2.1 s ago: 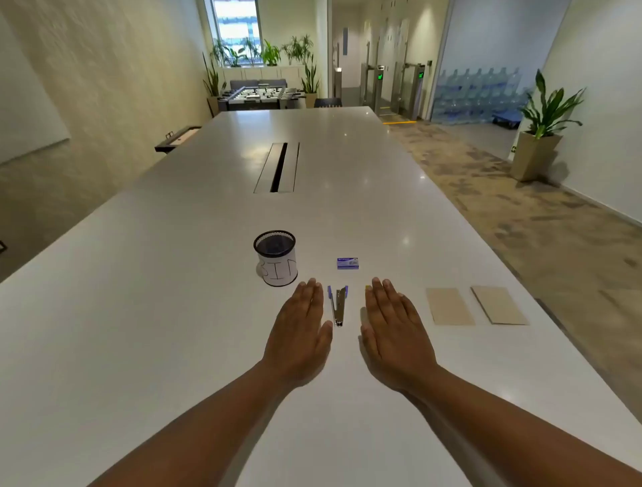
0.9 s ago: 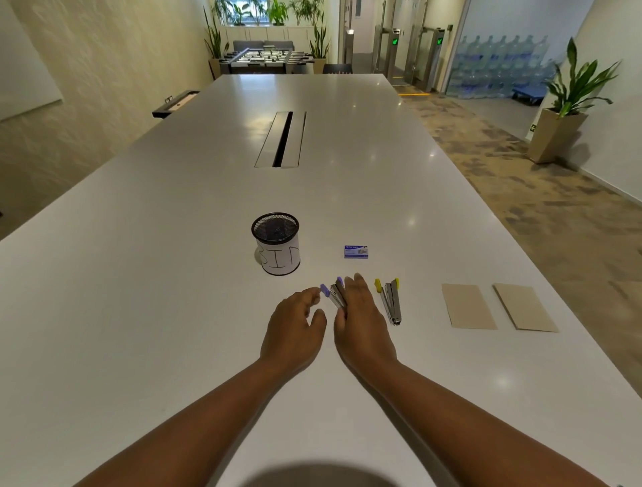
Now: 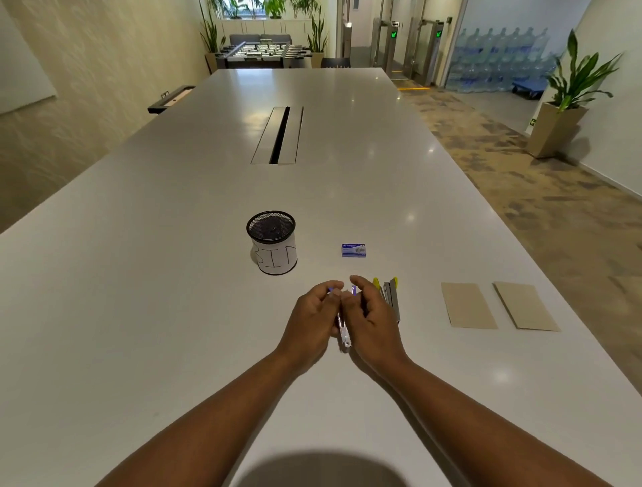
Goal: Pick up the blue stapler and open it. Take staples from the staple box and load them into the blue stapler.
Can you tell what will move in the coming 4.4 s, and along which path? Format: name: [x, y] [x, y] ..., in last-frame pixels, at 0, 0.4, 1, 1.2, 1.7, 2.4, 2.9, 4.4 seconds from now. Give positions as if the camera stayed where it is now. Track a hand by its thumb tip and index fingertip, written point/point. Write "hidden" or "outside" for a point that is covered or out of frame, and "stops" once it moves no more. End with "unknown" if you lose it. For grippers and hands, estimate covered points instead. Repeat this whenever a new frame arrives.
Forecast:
blue stapler: [343, 319] [341, 330] [338, 330] [335, 325] [345, 323] [348, 327] [350, 337] [351, 338]
left hand: [338, 291]/[348, 289] [330, 288]/[336, 308] [314, 282]/[326, 291] [314, 280]/[322, 280] [321, 285]/[320, 276] [333, 292]/[339, 290] [335, 294]/[343, 287] [347, 292]/[341, 283]
right hand: [346, 291]/[345, 279] [344, 297]/[341, 304] [355, 296]/[356, 305] [358, 300]/[362, 301] [362, 340]/[359, 341] [348, 324]/[349, 300] [337, 334]/[335, 287] [341, 331]/[350, 319]

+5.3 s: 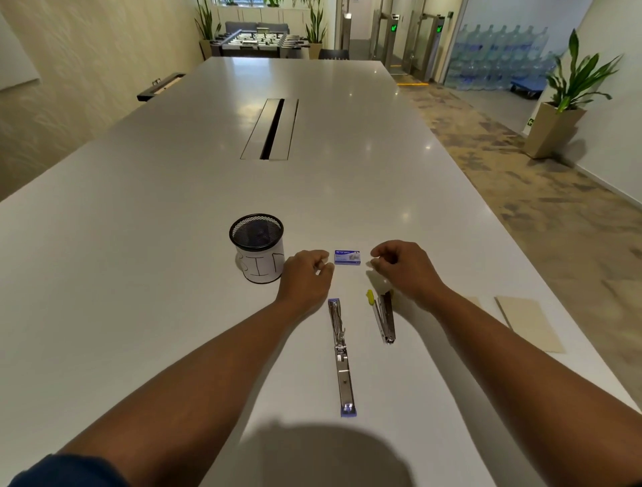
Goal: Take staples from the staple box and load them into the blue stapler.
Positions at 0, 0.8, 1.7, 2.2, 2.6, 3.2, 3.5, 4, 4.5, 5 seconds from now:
left hand: [330, 263]/[332, 261] [349, 261]/[346, 249] stops
right hand: [373, 261]/[372, 258] [361, 265]/[360, 248] [373, 257]/[364, 255] [378, 254]/[369, 254] [369, 252]/[361, 253] [363, 256]/[361, 257] [363, 254]/[361, 259] [367, 268]/[362, 270] [371, 257]/[365, 259] [368, 255]/[367, 257]

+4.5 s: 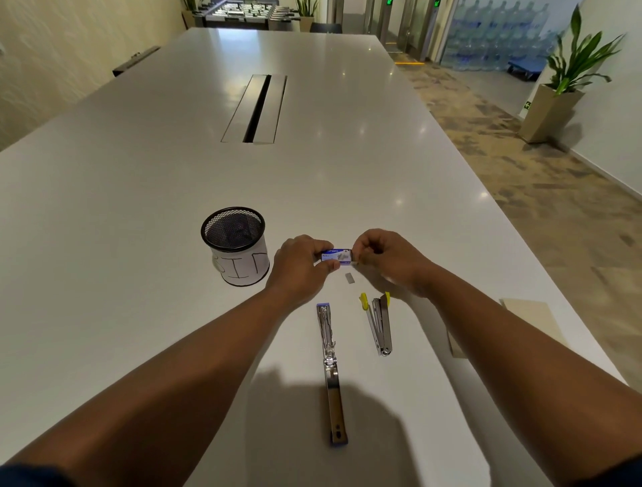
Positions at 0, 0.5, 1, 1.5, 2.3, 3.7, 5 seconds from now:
blue stapler: [331, 372] [331, 372] [331, 372] [331, 372] [331, 372] [331, 358] [332, 359]
left hand: [337, 259]/[333, 246] [336, 258]/[332, 243] [336, 257]/[332, 243] [335, 258]/[330, 242] [334, 260]/[327, 242] [318, 308]/[322, 302] [324, 328]/[332, 325]
right hand: [365, 255]/[359, 257] [361, 252]/[361, 254] [358, 253]/[359, 256] [354, 253]/[353, 254] [352, 285]/[359, 281] [328, 364]/[328, 355] [335, 354]/[329, 359]

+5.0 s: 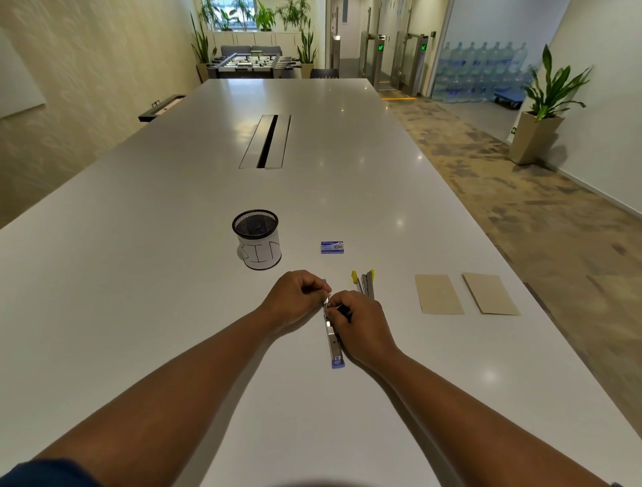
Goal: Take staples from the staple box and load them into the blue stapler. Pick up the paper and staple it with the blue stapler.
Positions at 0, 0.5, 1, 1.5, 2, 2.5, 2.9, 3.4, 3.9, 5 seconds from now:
blue stapler: [331, 324] [330, 324] [329, 323] [329, 324] [329, 323] [330, 320] [327, 318] [337, 310] [335, 299] [331, 293]
left hand: [323, 294]/[330, 291] [326, 299]/[324, 274] [317, 287]/[323, 284] [316, 287]/[322, 287] [320, 291]/[323, 287] [321, 286]/[323, 283] [319, 280]/[321, 279] [320, 280]/[319, 278] [324, 288]/[326, 291] [313, 281]/[311, 277]
right hand: [331, 310]/[327, 313] [332, 310]/[328, 312] [330, 309]/[328, 314] [333, 306]/[324, 301] [321, 311]/[321, 306] [319, 320]/[328, 308] [322, 347]/[325, 277] [337, 320]/[342, 286] [331, 314]/[340, 320] [339, 280]/[323, 288]

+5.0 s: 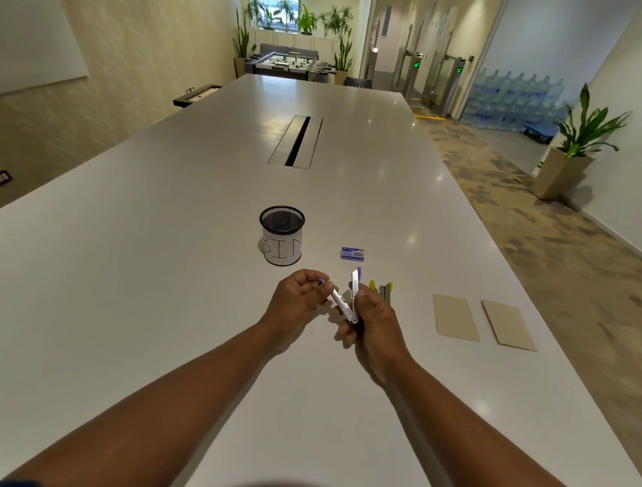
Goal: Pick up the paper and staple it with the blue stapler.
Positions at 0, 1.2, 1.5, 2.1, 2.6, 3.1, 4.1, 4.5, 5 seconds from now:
blue stapler: [347, 299] [323, 303] [320, 307] [317, 310] [319, 310] [334, 307] [500, 316] [503, 316] [507, 315]
thin beige paper sheet: [455, 317] [455, 317] [455, 317] [455, 317] [455, 317] [455, 317] [455, 317] [459, 313] [465, 306]
left hand: [334, 285]/[331, 280] [303, 260]/[326, 285] [309, 261]/[321, 291] [319, 272]/[320, 293] [316, 271]/[319, 293] [314, 283]/[329, 296] [461, 335]/[453, 297] [467, 334]/[456, 288] [462, 308]/[459, 301]
right hand: [360, 288]/[343, 293] [309, 309]/[323, 301] [312, 313]/[320, 308] [312, 312]/[323, 327] [313, 311]/[322, 322] [327, 313]/[333, 311] [495, 312]/[482, 329] [498, 311]/[485, 329] [500, 310]/[487, 329]

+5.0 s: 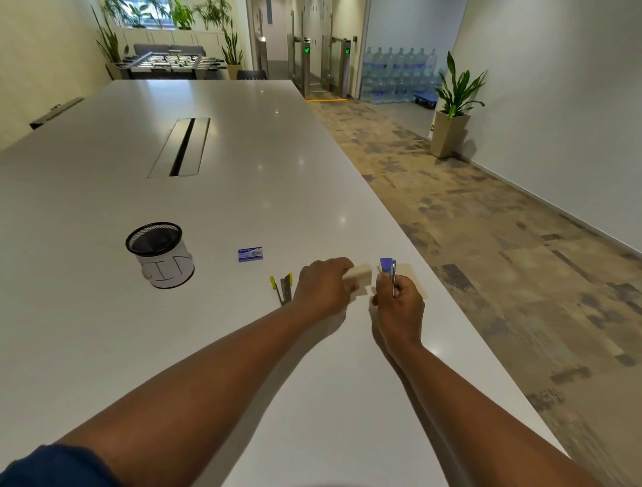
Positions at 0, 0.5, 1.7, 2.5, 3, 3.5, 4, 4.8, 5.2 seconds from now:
blue stapler: [390, 275] [325, 266] [272, 272] [273, 270] [277, 270] [272, 274] [275, 277] [274, 285] [278, 281]
thin beige paper sheet: [357, 276] [268, 260] [227, 303] [221, 311] [222, 313] [219, 318] [222, 321] [221, 321] [227, 315]
left hand: [354, 279]/[351, 273] [276, 263]/[280, 262] [221, 286]/[215, 286] [211, 289]/[207, 283] [212, 288]/[205, 285] [211, 289]/[204, 290] [210, 287]/[202, 283] [205, 285]/[217, 304] [214, 292]/[223, 308]
right hand: [383, 272]/[379, 292] [302, 263]/[312, 279] [236, 281]/[242, 288] [235, 287]/[236, 274] [232, 291]/[233, 292] [227, 296]/[233, 303] [231, 296]/[231, 305] [231, 300]/[230, 311] [240, 293]/[237, 305]

